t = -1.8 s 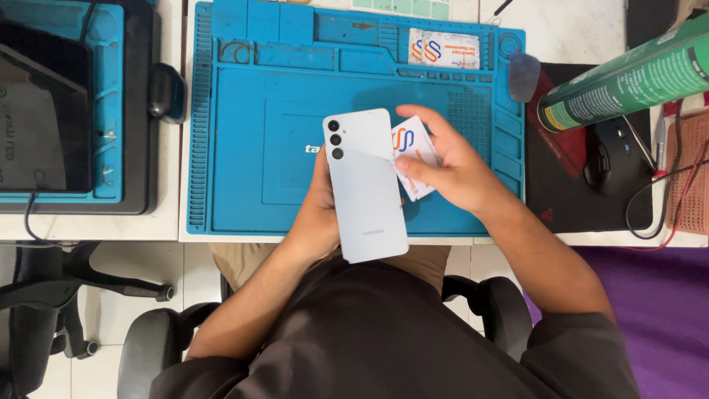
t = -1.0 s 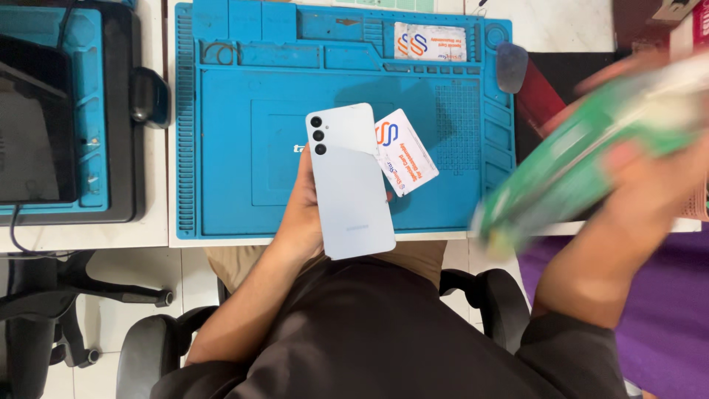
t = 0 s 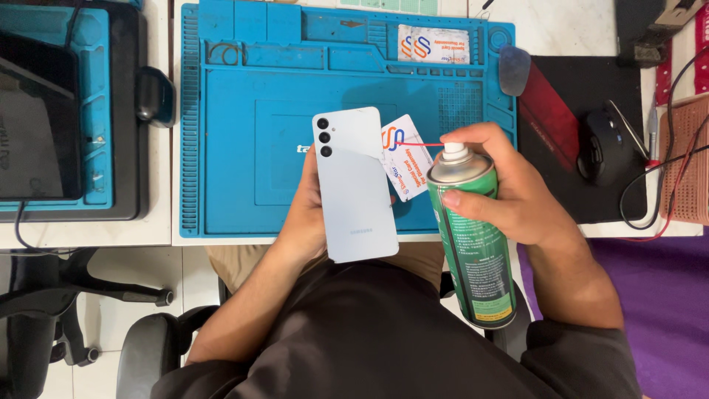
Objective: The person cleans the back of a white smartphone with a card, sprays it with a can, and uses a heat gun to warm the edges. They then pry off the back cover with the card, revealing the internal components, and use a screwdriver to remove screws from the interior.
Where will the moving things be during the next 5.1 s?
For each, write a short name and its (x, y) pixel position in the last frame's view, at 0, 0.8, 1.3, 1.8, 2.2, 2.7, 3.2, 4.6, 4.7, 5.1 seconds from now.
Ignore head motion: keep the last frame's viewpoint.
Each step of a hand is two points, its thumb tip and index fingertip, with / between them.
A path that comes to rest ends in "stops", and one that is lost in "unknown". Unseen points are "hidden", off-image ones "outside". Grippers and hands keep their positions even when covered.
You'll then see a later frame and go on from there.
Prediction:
white smartphone: (356, 185) (349, 186) (353, 187) (360, 192) (362, 194) (365, 198) (366, 200) (367, 197) stops
phone back cover: (356, 185) (349, 186) (353, 187) (360, 192) (362, 194) (365, 198) (366, 200) (367, 197) stops
green spray can: (473, 235) (593, 143) (635, 62) (627, 67) stops
left hand: (367, 200)/(339, 129) (362, 199)/(335, 133) (365, 201)/(338, 132) (371, 200)/(350, 137) (371, 206)/(351, 142) (371, 214)/(349, 143) (372, 213)/(350, 144) (375, 213)/(355, 145) (375, 210)/(355, 145) (378, 208)/(359, 144)
right hand: (450, 202)/(449, 147) (618, 108)/(641, 61) (679, 26)/(693, 16) (404, 133)/(399, 141) (407, 129)/(402, 139) (410, 132)/(410, 145) (406, 135)/(407, 147) (404, 132)/(404, 146) (405, 130)/(402, 144) (407, 126)/(402, 139)

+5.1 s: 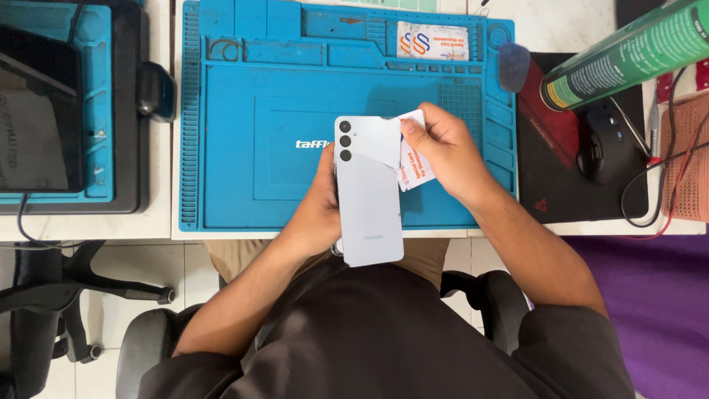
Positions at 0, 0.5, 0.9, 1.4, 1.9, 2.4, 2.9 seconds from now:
white smartphone: (368, 191) (367, 190) (365, 189) (345, 155) (373, 108) (366, 144) (369, 150)
phone back cover: (369, 191) (367, 190) (367, 189) (349, 153) (380, 106) (403, 140) (405, 144)
white plastic pry card: (413, 151) (414, 148) (413, 147) (447, 131) hidden hidden hidden
left hand: (377, 204)/(359, 141) (377, 198)/(358, 134) (376, 198)/(354, 131) (348, 166)/(326, 103) (375, 150)/(367, 55) (392, 161)/(377, 51) (387, 163)/(368, 64)
right hand: (407, 123)/(402, 136) (409, 120)/(404, 133) (412, 120)/(405, 132) (446, 111)/(454, 92) (375, 132)/(388, 47) (408, 106)/(381, 58) (413, 107)/(383, 69)

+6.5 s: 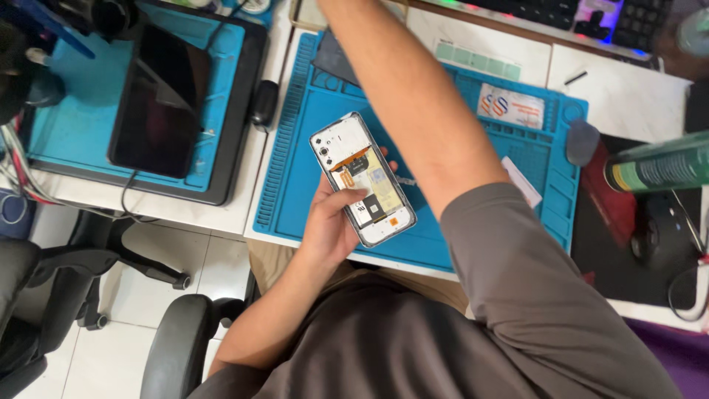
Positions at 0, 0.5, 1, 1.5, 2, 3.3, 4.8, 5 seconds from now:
white smartphone: (363, 180) (367, 181) (371, 174) (384, 151) (378, 153) (380, 140) (392, 147) (392, 144)
blue electric screwdriver tool: hidden hidden (455, 73) (492, 299) (474, 296) (458, 301) (452, 281) (453, 283)
left hand: (364, 199)/(360, 144) (367, 194)/(358, 149) (366, 179)/(383, 140) (338, 130)/(410, 120) (332, 137)/(407, 127) (332, 127)/(406, 120) (344, 129)/(422, 132) (343, 128)/(421, 132)

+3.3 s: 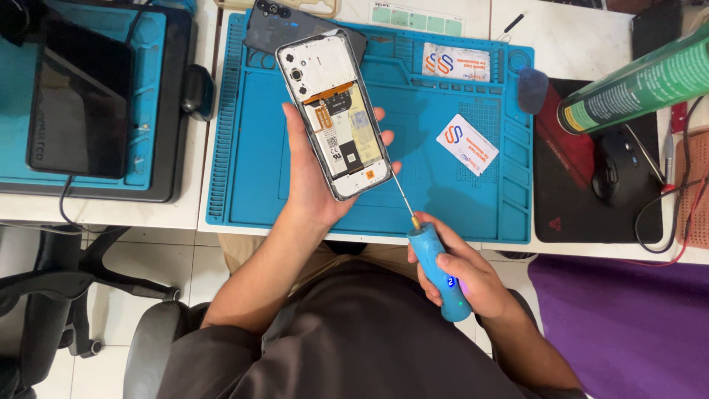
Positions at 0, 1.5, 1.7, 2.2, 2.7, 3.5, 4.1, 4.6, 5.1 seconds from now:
white smartphone: (333, 115) (346, 120) (346, 118) (348, 119) (354, 123) (363, 131) (367, 137) (369, 156) (364, 150)
blue electric screwdriver tool: (436, 266) (428, 248) (428, 250) (429, 244) (429, 241) (435, 233) (432, 240) (432, 238) (427, 243)
left hand: (280, 109)/(357, 91) (293, 108)/(375, 101) (292, 108)/(374, 101) (295, 109)/(380, 106) (301, 108)/(388, 111) (313, 111)/(399, 115) (321, 113)/(394, 100) (314, 121)/(399, 121) (311, 118)/(399, 119)
right hand: (440, 255)/(416, 213) (431, 239)/(413, 196) (431, 242)/(414, 199) (431, 237)/(417, 192) (433, 234)/(420, 189) (440, 228)/(430, 181) (437, 238)/(428, 191) (438, 235)/(430, 187) (434, 240)/(426, 194)

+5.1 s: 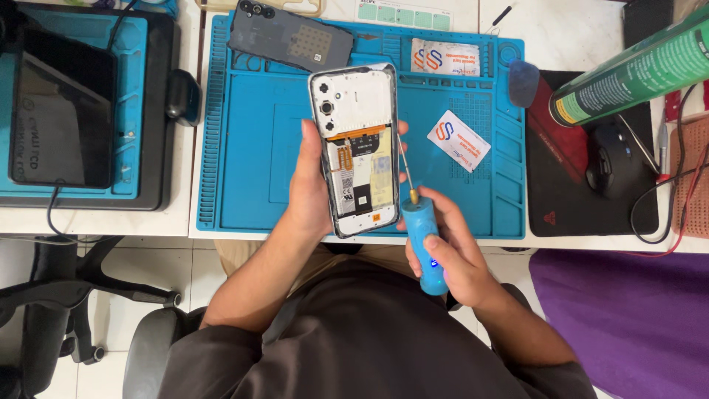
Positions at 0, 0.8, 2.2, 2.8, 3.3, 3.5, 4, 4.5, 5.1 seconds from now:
white smartphone: (356, 150) (363, 160) (354, 162) (357, 169) (361, 173) (362, 174) (360, 177) (358, 177) (345, 183)
blue electric screwdriver tool: (423, 241) (429, 231) (423, 240) (424, 233) (427, 231) (429, 230) (437, 232) (444, 232) (478, 211)
left hand: (300, 120)/(391, 118) (309, 129)/(397, 129) (306, 127)/(343, 75) (314, 133)/(353, 85) (318, 135)/(359, 90) (318, 134)/(360, 91) (318, 133)/(365, 94) (316, 133)/(365, 95) (314, 133)/(371, 106)
right hand: (430, 237)/(421, 191) (433, 229)/(427, 182) (425, 238)/(419, 192) (428, 229)/(422, 184) (431, 229)/(426, 182) (433, 227)/(429, 181) (439, 231)/(435, 184) (444, 232)/(441, 183) (484, 231)/(468, 181)

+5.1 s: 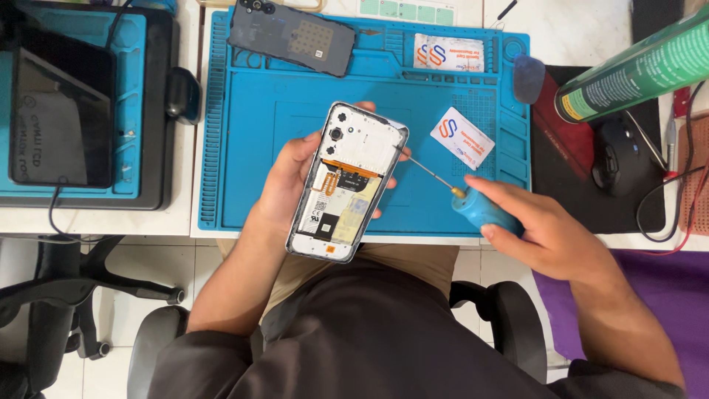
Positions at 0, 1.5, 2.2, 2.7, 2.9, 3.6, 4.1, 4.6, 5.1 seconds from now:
white smartphone: (347, 182) (348, 157) (352, 165) (357, 171) (356, 171) (355, 170) (340, 158) (357, 189) (381, 183)
blue electric screwdriver tool: (481, 209) (440, 246) (429, 244) (431, 237) (430, 237) (428, 234) (437, 238) (485, 205) (475, 186)
left hand: (315, 132)/(373, 103) (293, 117)/(335, 70) (296, 115)/(352, 78) (305, 121)/(364, 86) (306, 119)/(363, 85) (304, 117)/(362, 86) (282, 121)/(307, 81) (335, 220)/(314, 152) (367, 192)/(361, 134)
right hand: (487, 230)/(472, 179) (443, 244)/(426, 201) (433, 241)/(422, 197) (434, 234)/(424, 189) (434, 235)/(423, 190) (433, 231)/(424, 186) (437, 241)/(428, 195) (480, 204)/(464, 167) (468, 190)/(441, 160)

